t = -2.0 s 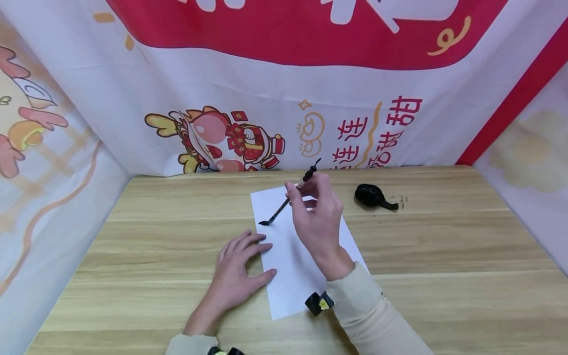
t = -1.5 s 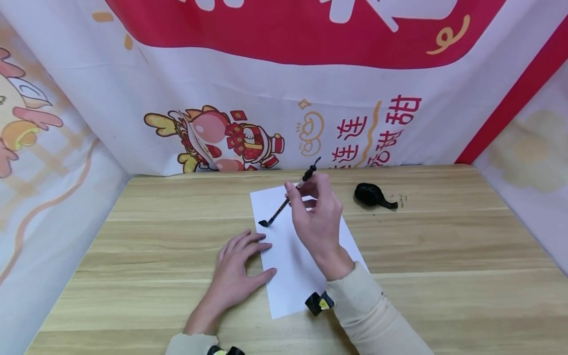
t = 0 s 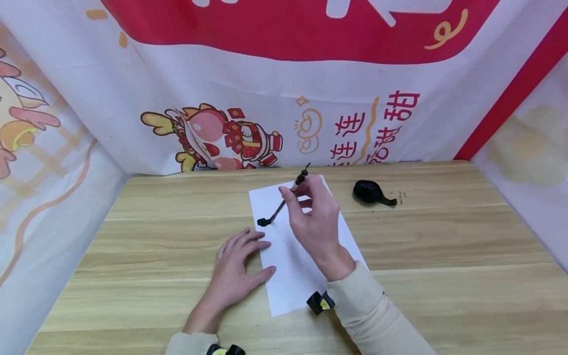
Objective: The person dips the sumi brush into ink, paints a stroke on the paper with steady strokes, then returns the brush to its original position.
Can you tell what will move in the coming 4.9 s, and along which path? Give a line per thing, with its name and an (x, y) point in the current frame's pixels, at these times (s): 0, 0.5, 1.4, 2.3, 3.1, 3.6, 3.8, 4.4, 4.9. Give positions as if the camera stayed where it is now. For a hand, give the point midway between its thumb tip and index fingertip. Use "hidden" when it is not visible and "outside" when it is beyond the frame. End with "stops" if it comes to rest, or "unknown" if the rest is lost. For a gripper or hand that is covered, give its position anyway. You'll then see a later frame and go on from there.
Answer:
sumi calligraphy brush: (286, 198) (287, 198) (300, 194) (313, 189) (325, 186) (329, 184) (330, 184) (335, 182) (340, 182)
right hand: (283, 187) (285, 186) (295, 184) (309, 180) (323, 176) (328, 173) (329, 173) (334, 173) (337, 172)

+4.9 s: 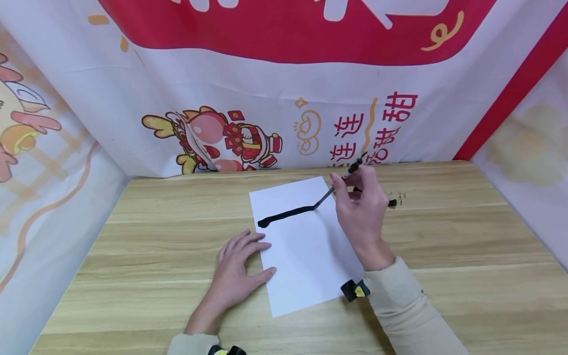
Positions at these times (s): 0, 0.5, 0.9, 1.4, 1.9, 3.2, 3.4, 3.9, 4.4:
sumi calligraphy brush: (339, 182) (340, 183) (341, 182) (343, 182) (345, 183) (350, 184) (351, 184) (355, 184) (378, 179)
right hand: (336, 172) (338, 171) (340, 171) (342, 171) (344, 172) (349, 173) (350, 173) (355, 172) (380, 163)

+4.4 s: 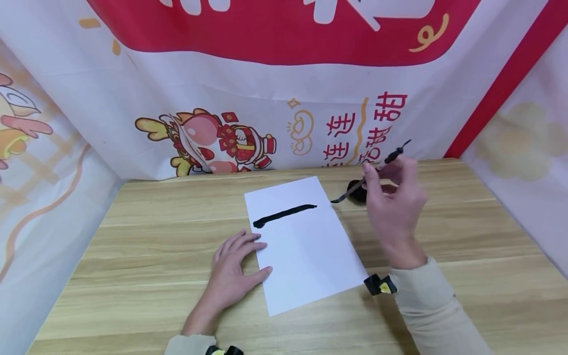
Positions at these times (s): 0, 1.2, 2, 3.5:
sumi calligraphy brush: (369, 177) (397, 168) (390, 207) (379, 254)
right hand: (370, 161) (399, 153) (385, 217) (373, 243)

